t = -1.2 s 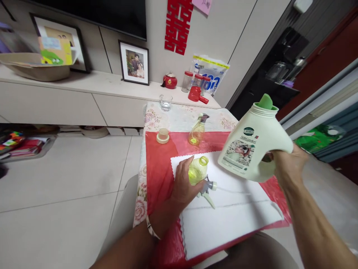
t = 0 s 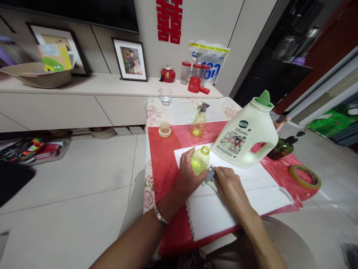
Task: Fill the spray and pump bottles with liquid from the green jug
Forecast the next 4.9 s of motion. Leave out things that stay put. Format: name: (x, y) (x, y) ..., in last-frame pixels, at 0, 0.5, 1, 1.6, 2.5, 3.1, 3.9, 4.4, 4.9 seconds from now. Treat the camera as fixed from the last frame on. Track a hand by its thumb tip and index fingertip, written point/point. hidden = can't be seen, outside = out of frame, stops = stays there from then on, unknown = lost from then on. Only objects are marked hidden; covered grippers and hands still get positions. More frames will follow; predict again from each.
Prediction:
grey and green trigger spray head: (211, 176) (231, 162) (293, 119) (217, 145) (216, 146) (211, 147) (209, 141) (211, 140) (213, 144)

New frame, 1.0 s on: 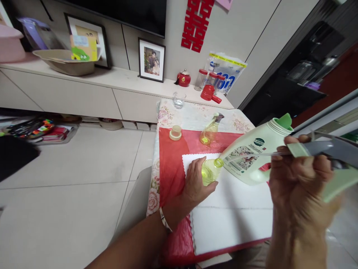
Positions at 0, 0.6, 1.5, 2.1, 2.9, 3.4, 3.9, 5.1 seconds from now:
grey and green trigger spray head: (330, 153) (233, 159) (231, 160) (226, 160) (223, 153) (226, 153) (227, 157) hidden
right hand: (297, 153)/(303, 142) (223, 165)/(224, 154) (219, 167)/(221, 155) (220, 167)/(220, 158) (218, 166)/(220, 158) (220, 166)/(220, 157) (222, 165)/(217, 161) unknown

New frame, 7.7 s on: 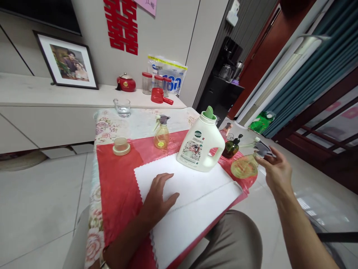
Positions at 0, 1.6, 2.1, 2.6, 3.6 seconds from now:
yellow translucent spray bottle: (245, 167) (237, 160) stops
grey and green trigger spray head: (262, 149) (247, 146) stops
yellow translucent spray bottle: (161, 136) (162, 131) (166, 150) (171, 178) (189, 196)
grey and green trigger spray head: (163, 119) (163, 114) (179, 160) (174, 161) (161, 145)
left hand: (173, 192)/(173, 176) (170, 140)/(160, 129) unknown

